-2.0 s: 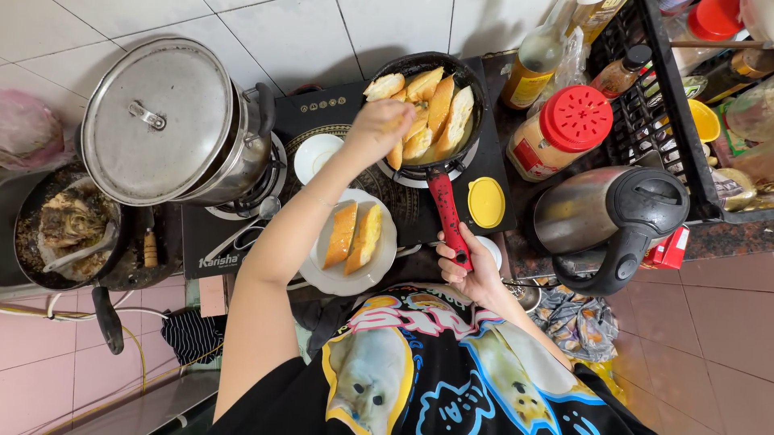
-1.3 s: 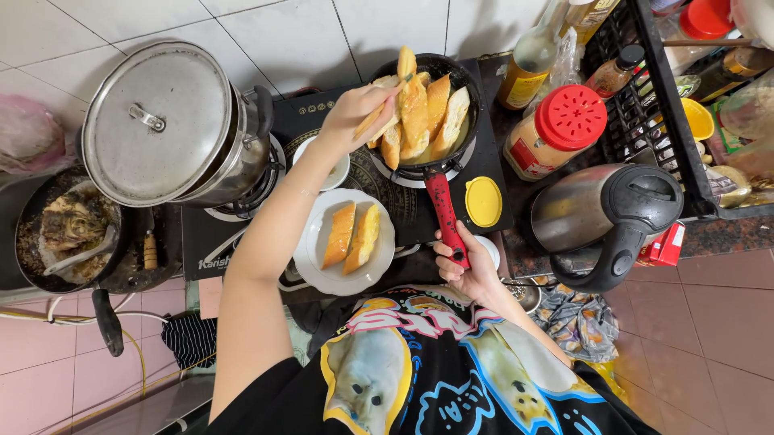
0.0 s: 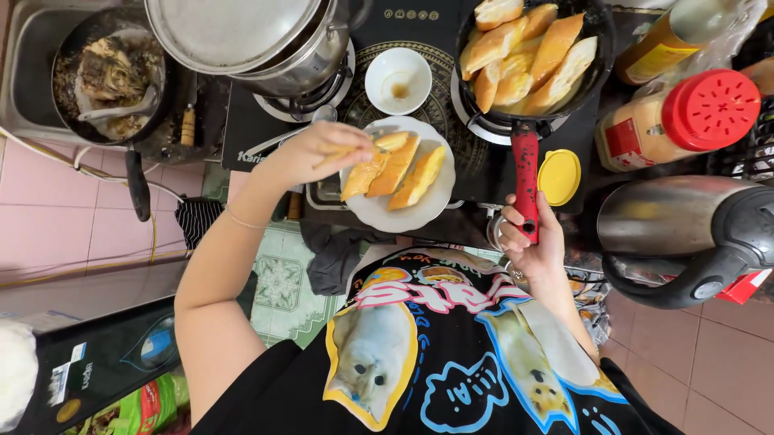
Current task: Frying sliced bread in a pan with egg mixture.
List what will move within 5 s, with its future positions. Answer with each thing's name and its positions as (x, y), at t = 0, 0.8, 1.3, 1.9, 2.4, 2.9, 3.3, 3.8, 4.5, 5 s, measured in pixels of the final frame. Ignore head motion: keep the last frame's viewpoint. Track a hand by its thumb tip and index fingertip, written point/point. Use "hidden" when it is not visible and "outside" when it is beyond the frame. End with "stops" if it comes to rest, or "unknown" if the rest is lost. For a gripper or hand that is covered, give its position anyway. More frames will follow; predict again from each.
wooden chopsticks with green tips: (345, 150) (464, 99) (441, 11) (491, 65) (499, 60) (511, 50) (490, 11) (497, 51) (320, 121) (298, 123)
long golden bread slice: (493, 46) (493, 46) (550, 15) (549, 16) (543, 17) (542, 15) (543, 11) (559, 30) (416, 126) (410, 168)
left hand: (365, 158)/(368, 150) (485, 86)/(473, 90) outside (510, 43)/(495, 61) (523, 55)/(509, 63) (525, 58)/(501, 68) (510, 0)/outside (516, 42)/(539, 21) (326, 107)/(341, 92) (331, 105)/(343, 109)

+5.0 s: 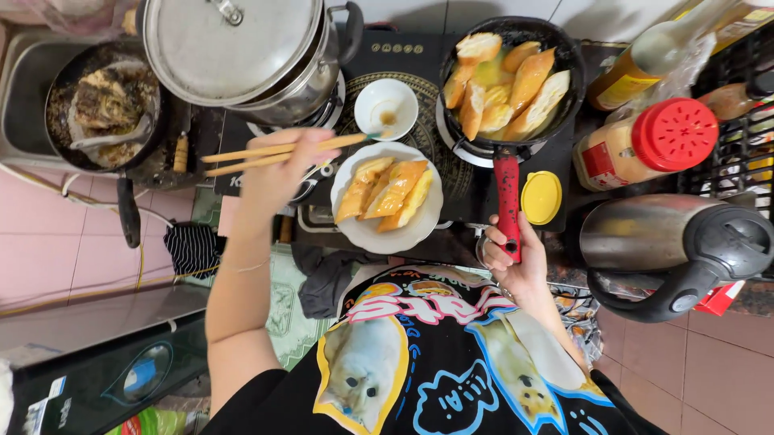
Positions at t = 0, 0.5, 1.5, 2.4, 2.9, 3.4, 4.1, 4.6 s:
wooden chopsticks with green tips: (290, 151) (462, 102) (481, 102) (462, 37) (451, 45) (417, 90) (270, 151) (466, 123)
pale-faced bread slice: (479, 47) (479, 49) (505, 53) (510, 64) (504, 54) (492, 85) (376, 200) (376, 200)
left hand: (322, 134)/(332, 138) (469, 93)/(463, 88) (485, 101)/(478, 96) (484, 21)/(483, 36) (472, 36)/(474, 35) (431, 80)/(439, 81) (312, 142)/(319, 144) (494, 119)/(486, 121)

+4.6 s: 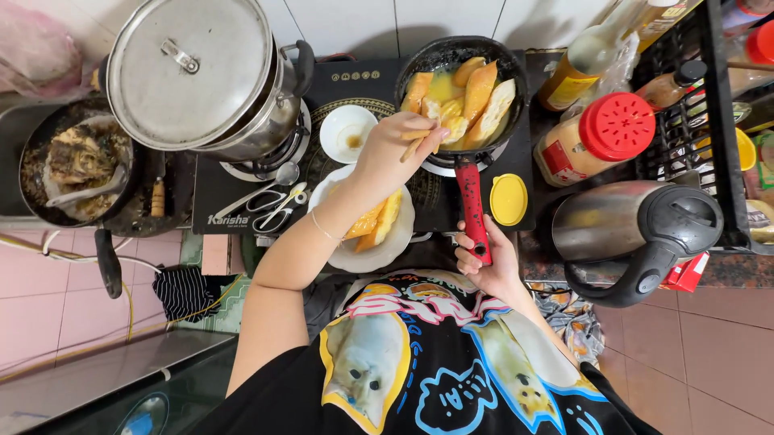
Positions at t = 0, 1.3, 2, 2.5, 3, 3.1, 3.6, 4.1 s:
wooden chopsticks with green tips: (418, 140) (418, 87) (408, 92) (368, 95) (415, 104) (415, 107) (385, 119) (289, 229)
small golden bread slice: (431, 110) (444, 79) (444, 102) (443, 109) (441, 117) (441, 121) (456, 127) (353, 215)
left hand: (443, 133)/(437, 135) (436, 86)/(435, 91) (429, 90)/(428, 95) (389, 82)/(396, 79) (436, 103)/(435, 105) (434, 104)/(434, 106) (402, 110)/(414, 109) (305, 221)/(314, 213)

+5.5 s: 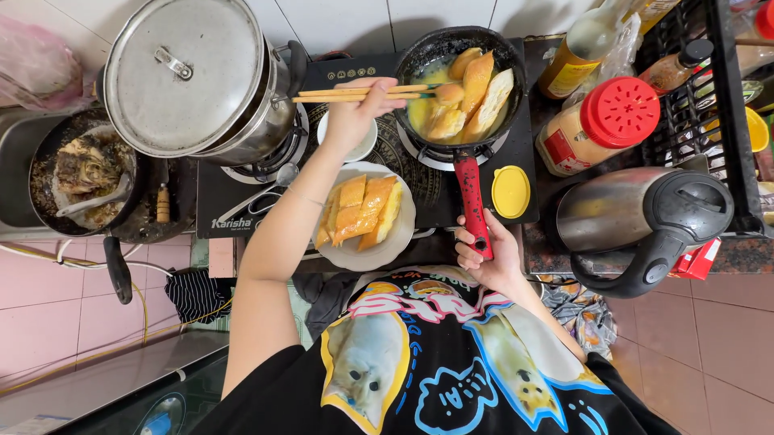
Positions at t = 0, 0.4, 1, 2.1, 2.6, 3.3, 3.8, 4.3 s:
wooden chopsticks with green tips: (369, 93) (391, 102) (343, 107) (205, 199) (458, 144) (385, 105) (455, 172) (404, 136)
orange-crusted bread slice: (447, 94) (453, 117) (436, 108) (278, 205) (319, 203) stops
long white-faced bread slice: (491, 101) (491, 101) (491, 101) (491, 101) (491, 101) (467, 103) (490, 113) (466, 97)
left hand: (385, 83)/(396, 81) (410, 97)/(418, 100) (352, 95)/(370, 96) (248, 199)/(260, 199) (478, 138)/(479, 134) (393, 90)/(406, 98) (472, 165)/(472, 150) (429, 116)/(427, 108)

